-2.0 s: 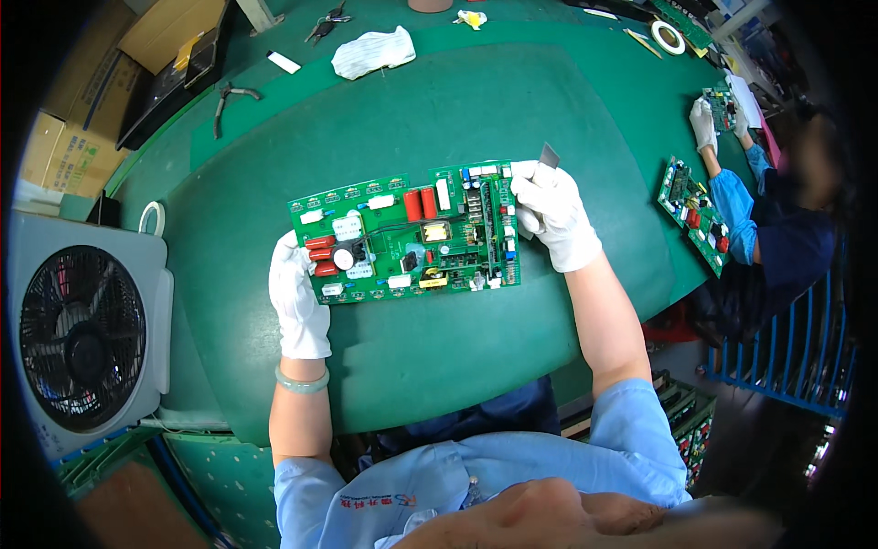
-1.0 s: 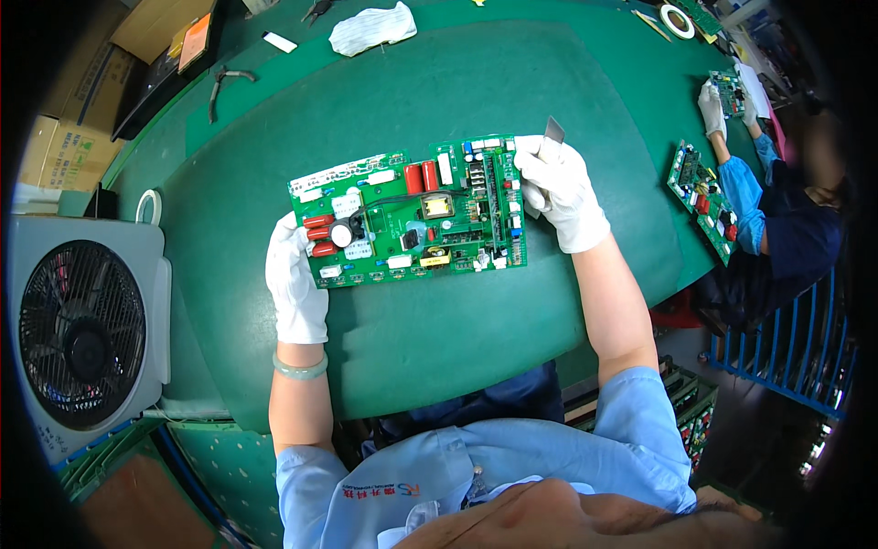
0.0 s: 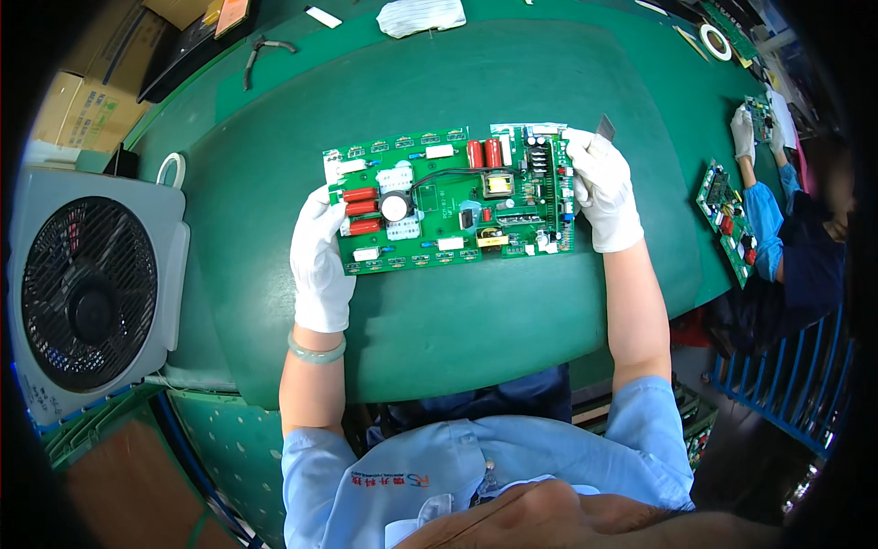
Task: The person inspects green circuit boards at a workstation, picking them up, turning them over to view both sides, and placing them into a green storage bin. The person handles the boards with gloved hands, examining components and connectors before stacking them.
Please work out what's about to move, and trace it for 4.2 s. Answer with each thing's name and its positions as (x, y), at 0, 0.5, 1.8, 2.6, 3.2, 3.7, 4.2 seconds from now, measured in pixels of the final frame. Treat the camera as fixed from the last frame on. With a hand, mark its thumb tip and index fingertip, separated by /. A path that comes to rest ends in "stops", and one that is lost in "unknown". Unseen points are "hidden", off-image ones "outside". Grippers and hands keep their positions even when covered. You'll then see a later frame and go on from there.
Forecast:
small blade with taped handle: (604, 132) (607, 133) (591, 123) (584, 124) (591, 127) (598, 129) (601, 130)
left hand: (333, 208)/(347, 182) (341, 209)/(351, 181) (354, 211)/(368, 178) (348, 205)/(367, 184) (354, 213)/(372, 187) (356, 211)/(373, 189) (348, 212)/(363, 190)
right hand: (572, 143)/(553, 139) (577, 141)/(555, 131) (569, 133)/(550, 118) (564, 142)/(548, 121) (568, 144)/(554, 121) (568, 142)/(555, 118) (571, 141)/(560, 116)

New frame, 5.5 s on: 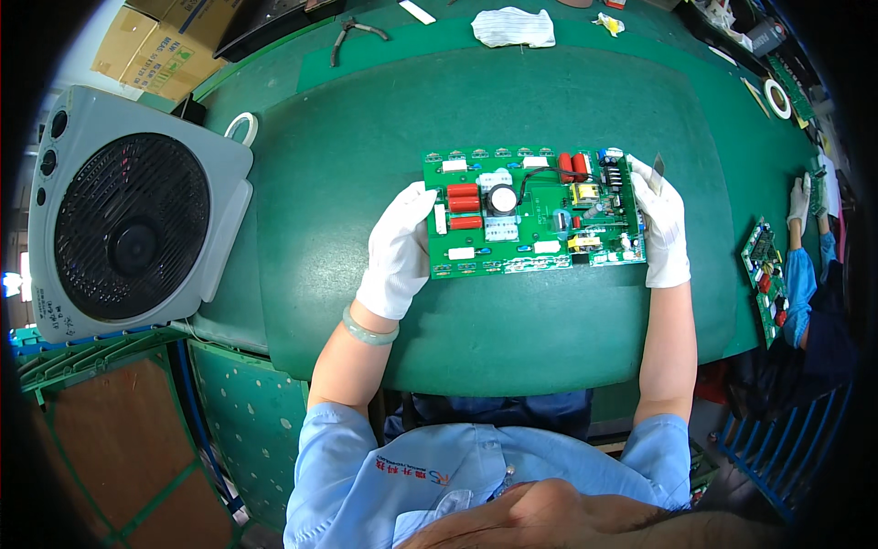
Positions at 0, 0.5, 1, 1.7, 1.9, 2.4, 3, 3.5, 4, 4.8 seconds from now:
green circuit board: (538, 211) (546, 218) (554, 217) (548, 207) (550, 209) (555, 215) (571, 346) (562, 348) (567, 344) (552, 348)
small blade with taped handle: (657, 169) (664, 171) (670, 174) (541, 296) (536, 297) (537, 293) (515, 420) (500, 431) (503, 434) (524, 391)
left hand: (425, 190)/(448, 181) (423, 198)/(418, 178) (468, 246)/(495, 213) (460, 229)/(487, 196) (461, 225)/(488, 193) (480, 243)/(500, 205) (495, 382)/(517, 353) (485, 399)/(517, 344) (482, 391)/(517, 347) (485, 386)/(521, 331)
right hand: (634, 175)/(621, 158) (633, 176)/(632, 163) (660, 170)/(639, 182) (553, 282)/(547, 245) (552, 290)/(547, 251) (549, 284)/(545, 248) (521, 414)/(524, 373) (509, 422)/(503, 382) (502, 422)/(489, 386) (530, 407)/(542, 378)

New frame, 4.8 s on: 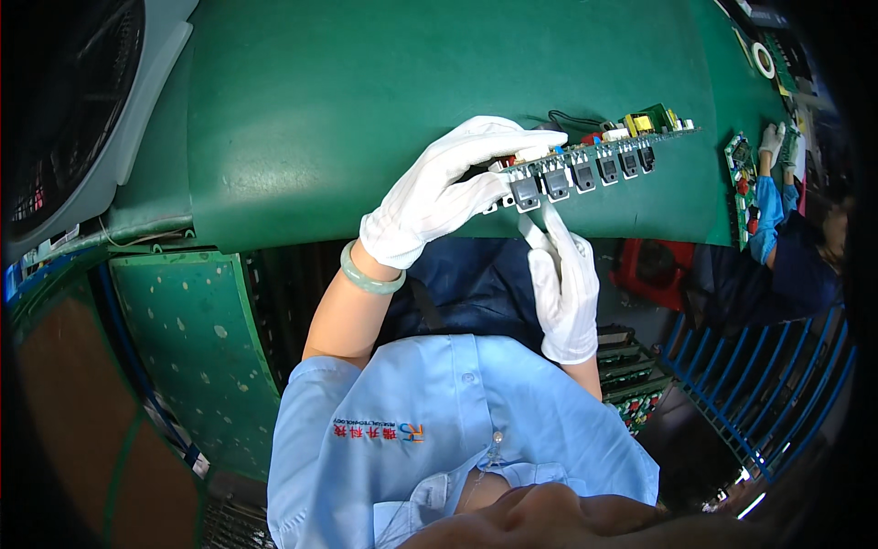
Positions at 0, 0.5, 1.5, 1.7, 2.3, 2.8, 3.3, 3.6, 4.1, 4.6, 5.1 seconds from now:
small blade with taped handle: (532, 231) (488, 222) (496, 229) (496, 231) (499, 230) (499, 230) (501, 229) (501, 228) (494, 228) (498, 217) (515, 211)
left hand: (520, 191)/(541, 143) (519, 181)/(540, 134) (508, 166)/(543, 132) (504, 166)/(544, 131) (505, 167)/(542, 133) (508, 166)/(542, 135) (510, 166)/(544, 134) (507, 166)/(543, 134) (504, 171)/(544, 132) stops
right hand: (540, 251)/(554, 214) (501, 249)/(515, 230) (507, 252)/(519, 231) (509, 255)/(518, 230) (511, 251)/(521, 232) (511, 253)/(519, 234) (514, 252)/(523, 235) (514, 251)/(522, 235) (507, 248)/(516, 231) (506, 244)/(516, 229) (520, 236)/(532, 223)

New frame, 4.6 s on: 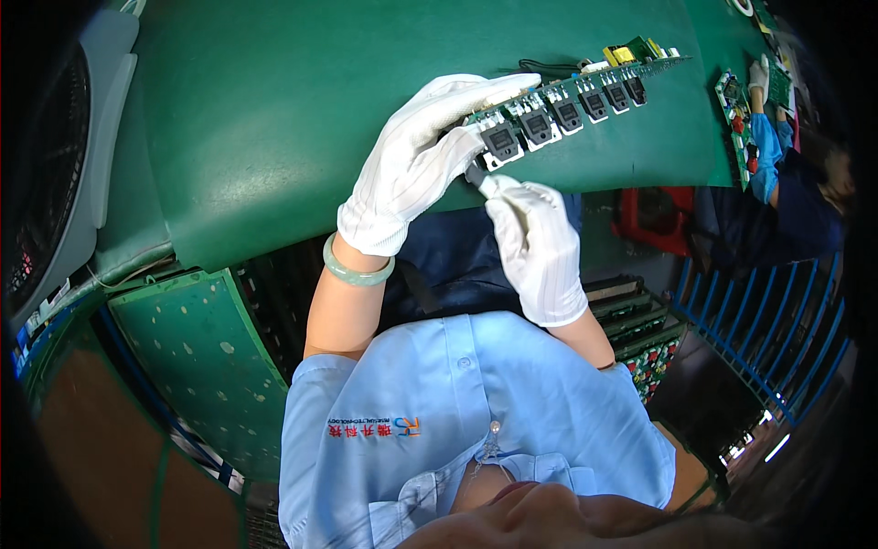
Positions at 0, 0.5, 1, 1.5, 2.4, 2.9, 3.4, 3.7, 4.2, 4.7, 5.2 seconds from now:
green circuit board: (579, 88) (577, 86) (577, 87) (579, 97) (577, 93) (579, 97) (579, 97) (579, 97) (574, 100) (569, 100) outside
small blade with taped handle: (486, 184) (503, 176) (504, 177) (520, 185) (544, 168) (539, 176) (538, 176) (541, 179) (574, 153) (626, 155) hidden
left hand: (482, 134)/(516, 88) (477, 131)/(514, 85) (479, 133)/(517, 84) (500, 147)/(520, 89) (486, 147)/(498, 96) (481, 145)/(497, 99) (479, 145)/(498, 102) (480, 147)/(495, 102) (482, 147)/(489, 102) (471, 148)/(482, 103) (354, 61)/(371, 35)
right hand: (498, 212)/(506, 194) (512, 201)/(523, 186) (512, 201)/(522, 188) (533, 210)/(543, 178) (542, 198)/(551, 173) (544, 196)/(553, 174) (545, 197)/(550, 175) (549, 198)/(563, 175) (576, 170)/(588, 153) (613, 163)/(633, 131) (530, 204)/(505, 176)

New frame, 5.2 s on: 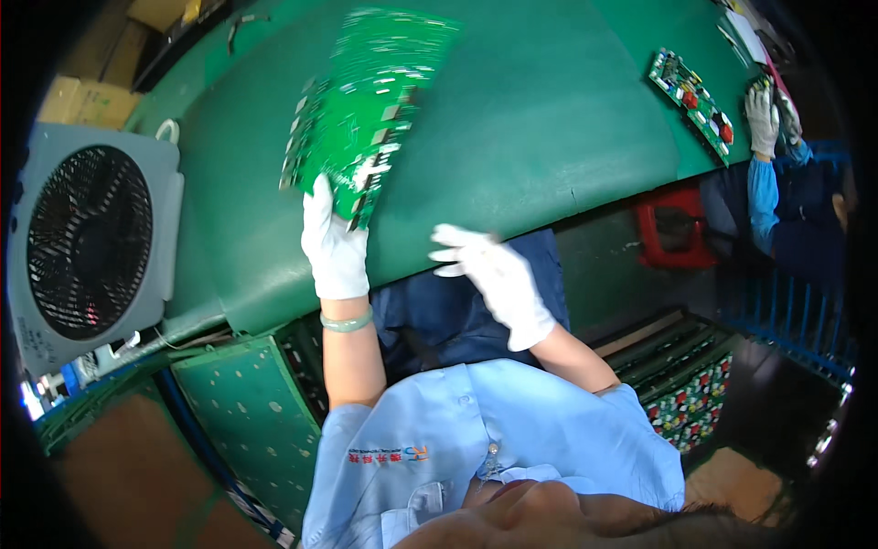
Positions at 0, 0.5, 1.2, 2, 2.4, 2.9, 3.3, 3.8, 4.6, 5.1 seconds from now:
green circuit board: (368, 113) (301, 134) (430, 176) (430, 197) (428, 193) (428, 195) (425, 198) (427, 199) (445, 199) (418, 191)
small blade with taped handle: hidden hidden (555, 178) (453, 323) (421, 303) (456, 294) (492, 284) (590, 247) (590, 195) (581, 155)
left hand: (317, 184)/(326, 162) (279, 207)/(285, 183) (443, 283)/(447, 258) (366, 228)/(342, 176) (366, 218)/(334, 173) (363, 220)/(333, 174) (364, 220)/(328, 176) (363, 225)/(329, 186) (380, 232)/(351, 195) (341, 205)/(339, 186)
right hand: (468, 257)/(447, 239) (607, 182)/(613, 161) (509, 194)/(504, 159) (453, 300)/(438, 256) (446, 278)/(424, 237) (481, 275)/(462, 226) (510, 258)/(493, 217) (566, 222)/(564, 201) (559, 181)/(560, 167) (534, 169)/(518, 152)

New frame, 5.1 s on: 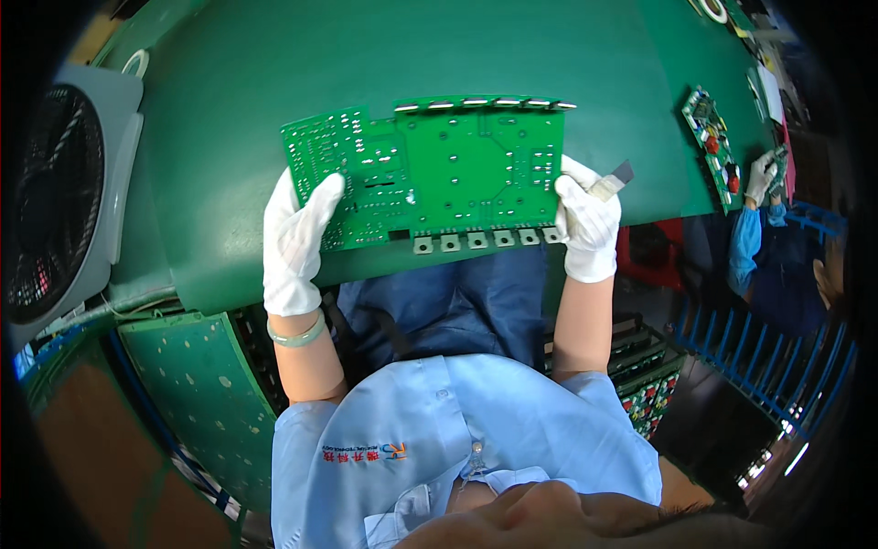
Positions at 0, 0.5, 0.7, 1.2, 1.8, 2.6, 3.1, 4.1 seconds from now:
left hand: (332, 177)/(331, 150) (260, 180)/(305, 168) (265, 183)/(300, 170) (282, 187)/(311, 168) (283, 194)/(319, 160) (286, 192)/(321, 160) (326, 204)/(317, 160) (291, 208)/(332, 163)

